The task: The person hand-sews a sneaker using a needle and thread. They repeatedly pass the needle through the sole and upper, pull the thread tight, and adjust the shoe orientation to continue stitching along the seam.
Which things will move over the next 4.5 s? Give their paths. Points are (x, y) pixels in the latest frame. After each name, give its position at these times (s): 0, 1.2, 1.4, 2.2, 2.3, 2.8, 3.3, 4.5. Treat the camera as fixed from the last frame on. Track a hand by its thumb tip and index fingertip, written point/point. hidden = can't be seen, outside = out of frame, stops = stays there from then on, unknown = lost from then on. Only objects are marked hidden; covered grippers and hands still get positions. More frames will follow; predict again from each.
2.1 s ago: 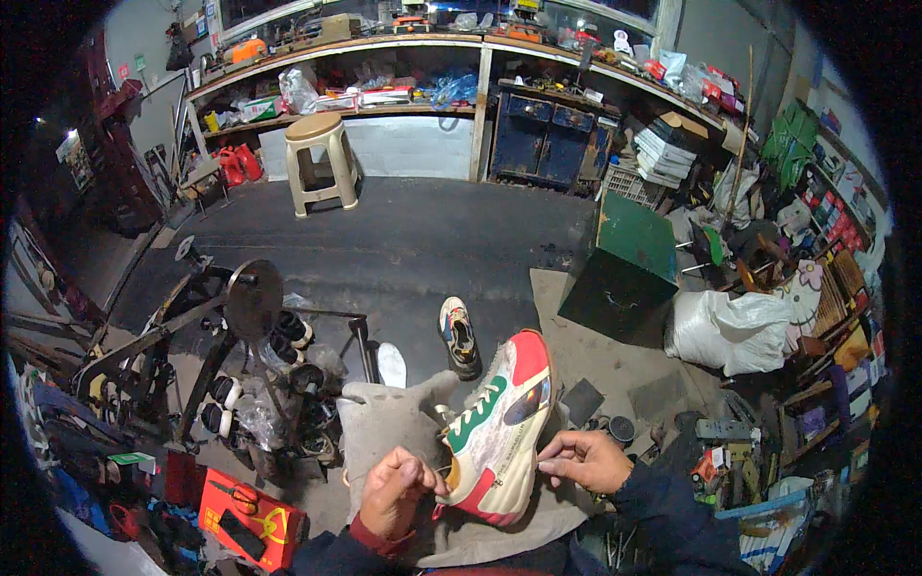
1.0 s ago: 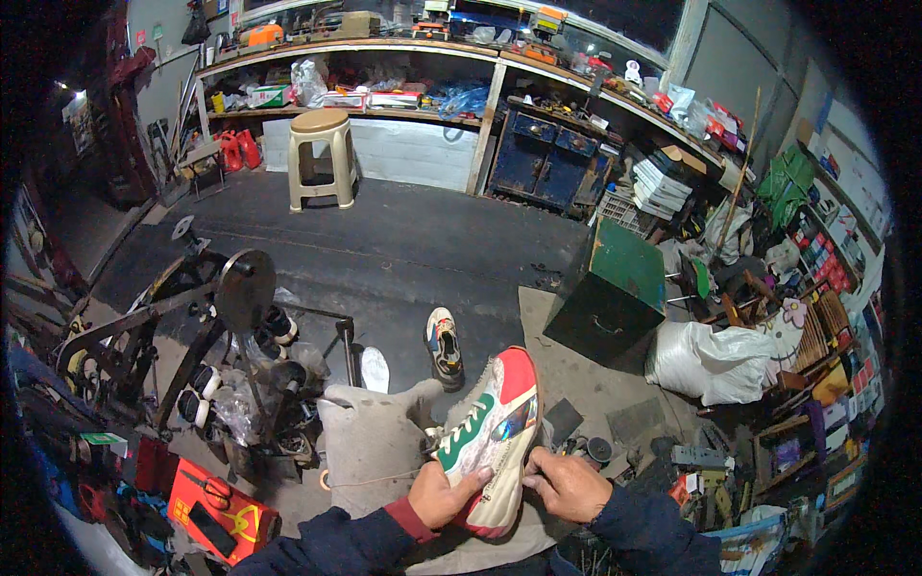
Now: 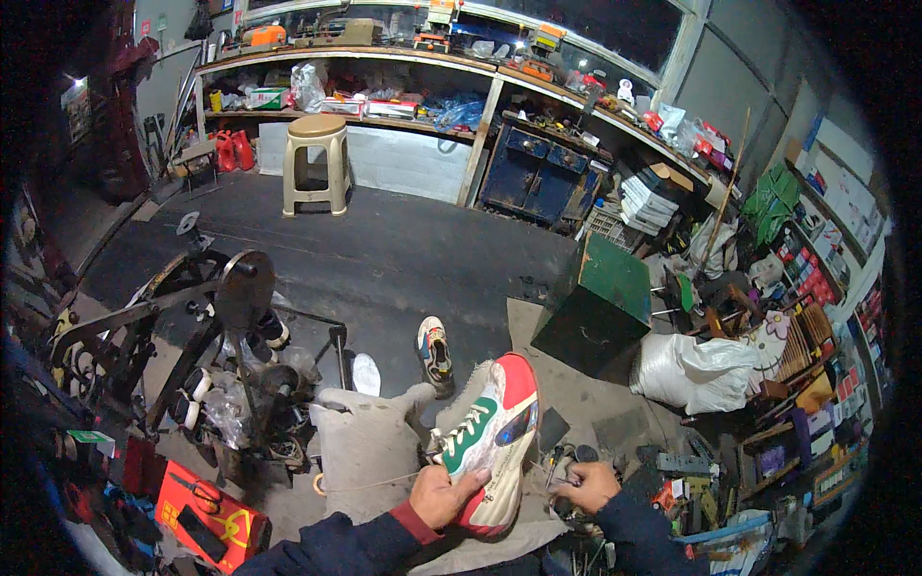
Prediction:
white, red and green sneaker with brown sole: (494, 439) (468, 447) (464, 446) (472, 433) stops
metal stitching awl needle: (566, 481) (511, 482) (511, 476) (513, 482) (515, 483) (514, 488) (512, 476) (532, 466)
tan sewing thread: (377, 482) (414, 478) (403, 482) (495, 477) (498, 478) (490, 471) (484, 468) (486, 464)
left hand: (484, 478)/(484, 467) (393, 467)/(397, 487) (368, 444)/(385, 472) (491, 495)/(488, 490) (488, 491)/(487, 485) (475, 477)/(475, 472) (467, 471)/(468, 469) (470, 465)/(470, 463)
right hand: (547, 493)/(566, 486) (481, 489)/(501, 485) (478, 489)/(499, 483) (499, 484)/(504, 480) (510, 483)/(504, 481) (511, 496)/(506, 484) (506, 481)/(502, 479) (526, 472)/(526, 456)

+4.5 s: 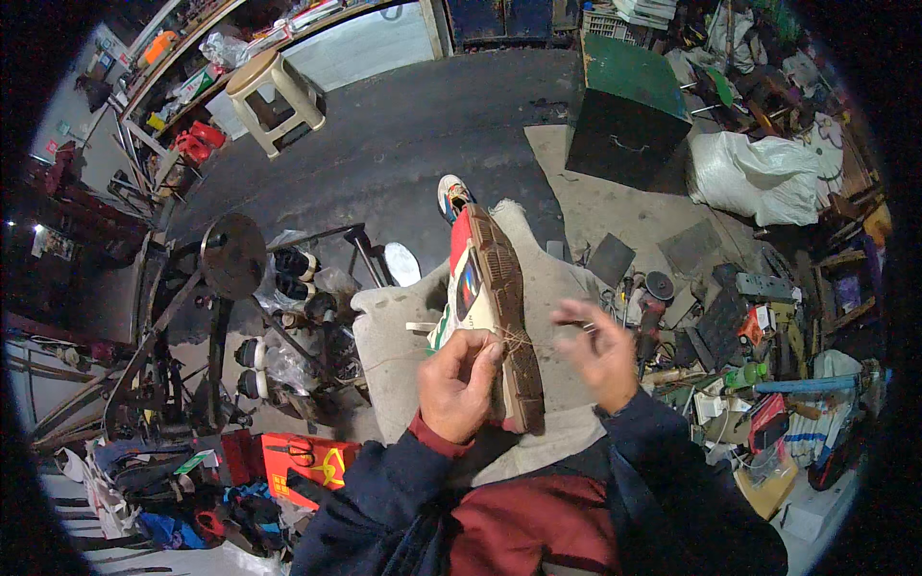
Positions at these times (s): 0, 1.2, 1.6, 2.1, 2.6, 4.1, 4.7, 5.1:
white, red and green sneaker with brown sole: (488, 310) (485, 313) (483, 314) (480, 317) (474, 322) (490, 312) stops
metal stitching awl needle: (579, 325) (579, 344) (558, 351) (533, 359) (525, 371) (528, 387) stops
tan sewing thread: (514, 340) (511, 340) (498, 337) (390, 370) (364, 389) (600, 308) stops
left hand: (494, 347)/(495, 343) (487, 348)/(493, 343) (454, 347)/(475, 344) (282, 365)/(296, 357) (267, 366)/(276, 366) (463, 359)/(489, 354) (469, 363)/(490, 354) (473, 365)/(495, 357)
right hand: (571, 336)/(570, 313) (560, 341)/(553, 351) (532, 322)/(531, 337) (496, 375)/(530, 373) (489, 386)/(522, 381) (513, 403)/(520, 382) (514, 398)/(515, 380) (513, 392)/(515, 379)

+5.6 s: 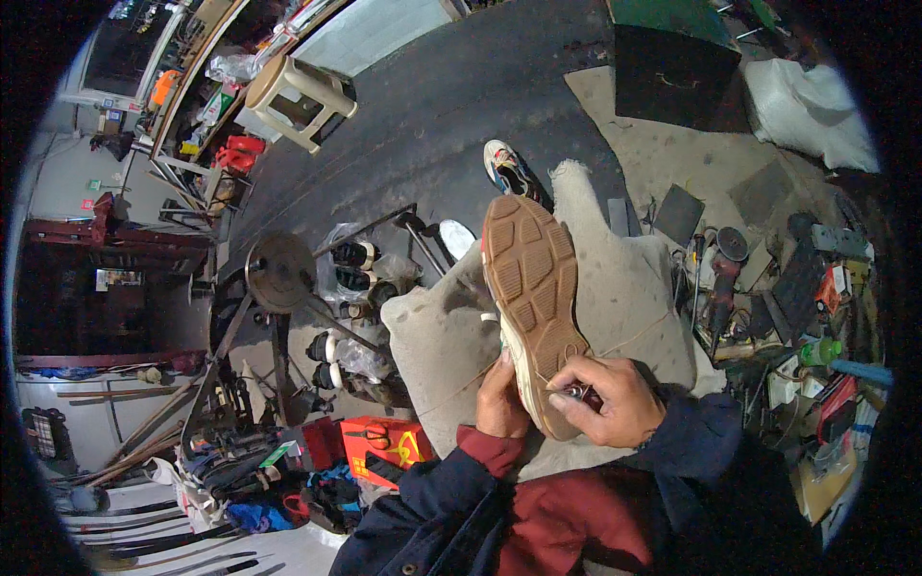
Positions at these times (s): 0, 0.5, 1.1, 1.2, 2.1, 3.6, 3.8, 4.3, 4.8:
white, red and green sneaker with brown sole: (534, 311) (538, 316) (538, 326) (538, 326) (531, 326) (528, 326) (524, 328) (516, 329) (528, 329)
metal stitching awl needle: (573, 392) (599, 377) (683, 318) (616, 402) (575, 401) (569, 363) (558, 355) (552, 346) (615, 249)
tan sewing thread: (634, 337) (634, 337) (632, 321) (631, 331) (631, 331) (618, 318) (619, 313) (563, 331) (588, 306)
left hand: (509, 353)/(537, 336) (510, 381)/(534, 341) (529, 396)/(535, 342) (530, 397)/(536, 342) (526, 386)/(534, 351) (540, 396)/(547, 343) (540, 395)/(546, 342) (540, 395)/(543, 335) (534, 392)/(535, 334)
right hand: (559, 400)/(561, 386) (577, 387)/(581, 383) (685, 329)/(676, 298) (626, 405)/(606, 371) (585, 416)/(563, 379) (578, 380)/(582, 366) (576, 378)/(584, 362) (571, 374)/(580, 350) (606, 275)/(616, 258)

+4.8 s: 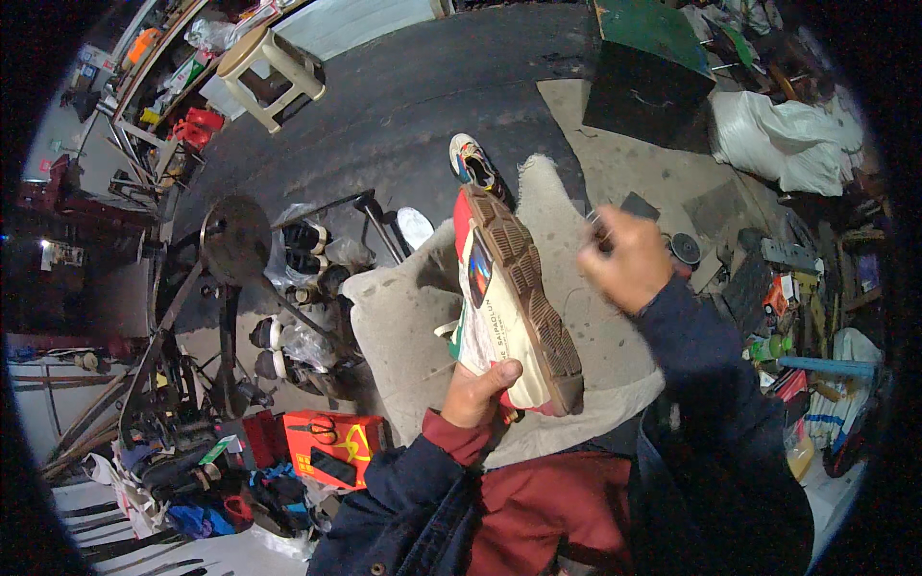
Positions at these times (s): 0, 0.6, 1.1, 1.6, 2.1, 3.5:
white, red and green sneaker with brown sole: (510, 302) (510, 305) (503, 307) (490, 303) (496, 309) (499, 306)
metal stitching awl needle: (595, 230) (635, 319) (579, 333) (603, 340) (640, 272) (541, 356)
tan sewing thread: (565, 285) (593, 288) (611, 286) (617, 302) (603, 299) (574, 327)
left hand: (518, 364)/(510, 312) (504, 365)/(502, 322) (475, 340)/(495, 320) (475, 338)/(492, 319) (484, 343)/(489, 316) (480, 337)/(496, 322)
right hand: (586, 254)/(596, 239) (626, 329)/(626, 297) (569, 348)/(570, 344) (599, 336)/(600, 373) (642, 293)/(633, 258) (559, 376)/(530, 337)

